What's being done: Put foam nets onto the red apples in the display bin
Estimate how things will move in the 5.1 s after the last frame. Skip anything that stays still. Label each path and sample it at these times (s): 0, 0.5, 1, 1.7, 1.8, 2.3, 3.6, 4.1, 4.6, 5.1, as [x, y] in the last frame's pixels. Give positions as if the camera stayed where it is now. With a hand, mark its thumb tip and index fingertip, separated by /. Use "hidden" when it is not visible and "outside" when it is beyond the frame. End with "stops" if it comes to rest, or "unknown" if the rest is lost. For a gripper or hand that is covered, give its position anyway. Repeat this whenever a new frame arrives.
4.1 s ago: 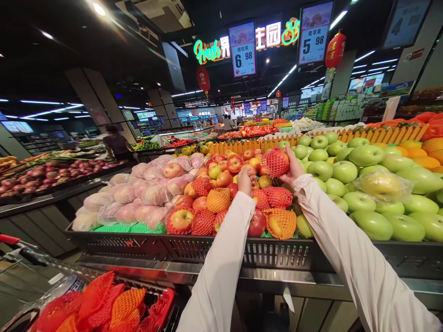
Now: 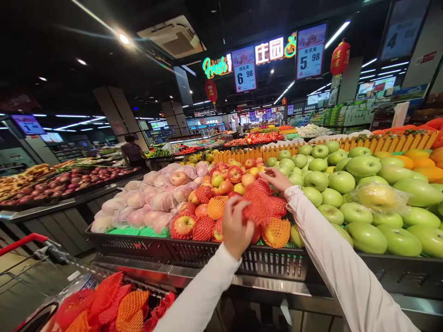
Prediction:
red foam net: [256, 206] [267, 180] [263, 181] [263, 180] [263, 177] [267, 167] [267, 172] [263, 174] [252, 176] [261, 174]
red apple: hidden hidden hidden hidden hidden hidden [260, 175] [258, 177] [251, 173] [260, 174]
left hand: [242, 216]/[248, 200] [257, 185]/[263, 173] [251, 180]/[253, 176] [249, 178]/[250, 176] [247, 177]/[248, 177] [235, 186]/[223, 183] [258, 173]/[257, 168] [263, 176]/[259, 169] [237, 169]/[244, 169] [264, 176]/[256, 170]
right hand: [259, 172]/[260, 170] [263, 171]/[265, 171] [268, 169]/[269, 171] unknown

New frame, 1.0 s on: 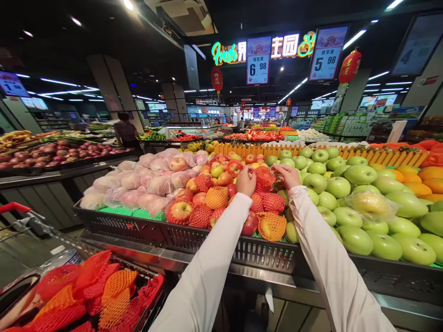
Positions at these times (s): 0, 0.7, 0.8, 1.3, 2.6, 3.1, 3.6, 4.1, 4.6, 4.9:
red foam net: [264, 177] [264, 176] [265, 173] [271, 164] [269, 169] [266, 170] [254, 171] [264, 170] [278, 162] [274, 164]
red apple: hidden hidden hidden hidden [262, 171] [260, 172] [253, 168] [263, 170] [278, 163] [273, 165]
left hand: [253, 174]/[254, 170] [251, 172]/[252, 171] [249, 171]/[250, 171] [235, 179]/[223, 175] [262, 168]/[260, 164] [266, 172]/[262, 165] [241, 162]/[247, 163] [267, 172]/[260, 165] [260, 169]/[256, 166] [266, 172]/[262, 166]

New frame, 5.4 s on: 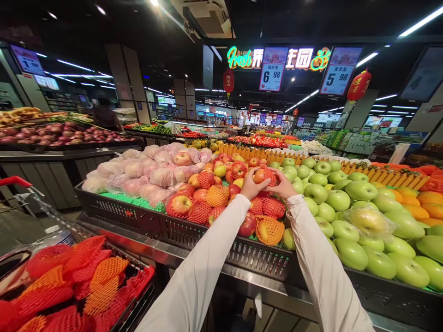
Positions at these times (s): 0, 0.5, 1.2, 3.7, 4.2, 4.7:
left hand: [270, 180]/[261, 170] [243, 182]/[235, 169] [240, 178]/[235, 171] unknown
right hand: [262, 189]/[266, 170] [263, 185]/[266, 179] [262, 186]/[265, 180] [270, 171]/[265, 181] stops

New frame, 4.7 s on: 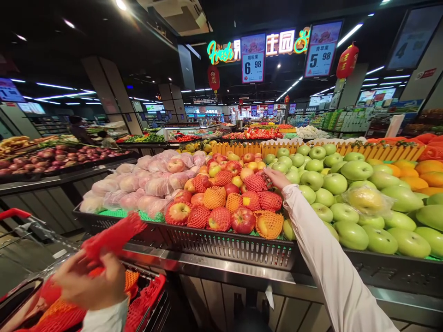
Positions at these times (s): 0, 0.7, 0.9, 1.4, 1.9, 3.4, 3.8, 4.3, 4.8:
red foam net: hidden [258, 160] [269, 150] [257, 166] [252, 168] hidden [272, 164] [273, 167] [262, 174]
dark red apple: hidden hidden hidden hidden hidden hidden hidden [233, 182] [245, 166]
right hand: [259, 167]/[259, 176] [268, 159]/[259, 161] [267, 158]/[264, 158] [256, 169]/[262, 170] [252, 181]/[256, 175] unknown

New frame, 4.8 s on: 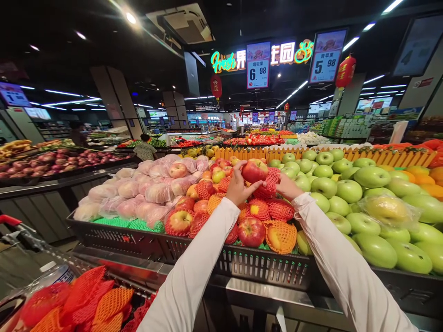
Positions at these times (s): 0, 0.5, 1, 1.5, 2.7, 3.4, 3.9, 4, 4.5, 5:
red foam net: [272, 180] [271, 181] [269, 179] [266, 180] [262, 180] [262, 175] [259, 181] [259, 181] [253, 180] [241, 179]
dark red apple: [254, 172] [260, 183] [261, 184] [258, 185] [259, 181] [260, 176] [258, 182] [258, 182] [253, 180] [239, 179]
left hand: [261, 183]/[245, 162] [263, 196]/[265, 171] [264, 187]/[260, 176] [263, 188]/[260, 176] [260, 182]/[254, 177] [264, 193]/[249, 164] [265, 200]/[253, 169] [265, 200]/[255, 169] [261, 194]/[254, 169] [243, 191]/[241, 173]
right hand: [261, 187]/[261, 180] [262, 193]/[263, 179] [264, 192]/[262, 176] [264, 193]/[260, 181] [260, 188]/[263, 170] [266, 179]/[267, 169] [261, 184]/[258, 171] [257, 193]/[258, 171] [260, 185]/[261, 167] [268, 172]/[272, 166]

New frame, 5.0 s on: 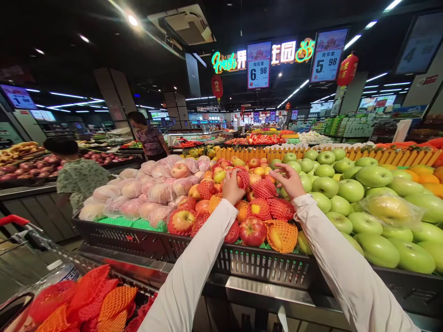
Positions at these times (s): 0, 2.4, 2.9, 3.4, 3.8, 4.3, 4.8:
red apple: [264, 189] [280, 173] [277, 175] [259, 188] stops
red foam net: [264, 189] [281, 169] [278, 172] [259, 188] stops
small red apple: hidden [256, 182] [256, 182] [237, 170] [237, 169] [238, 173] [247, 179]
left hand: [244, 191]/[242, 172] [260, 201]/[255, 195] [261, 190]/[253, 179] [246, 172]/[235, 167] [246, 171]/[234, 166] [250, 174]/[245, 184] [253, 185]/[247, 174]
right hand: [269, 172]/[273, 166] [273, 170]/[280, 165] [270, 175]/[281, 167] [259, 187]/[265, 172] [261, 190]/[269, 182] [260, 188]/[267, 188] [260, 189]/[267, 187]

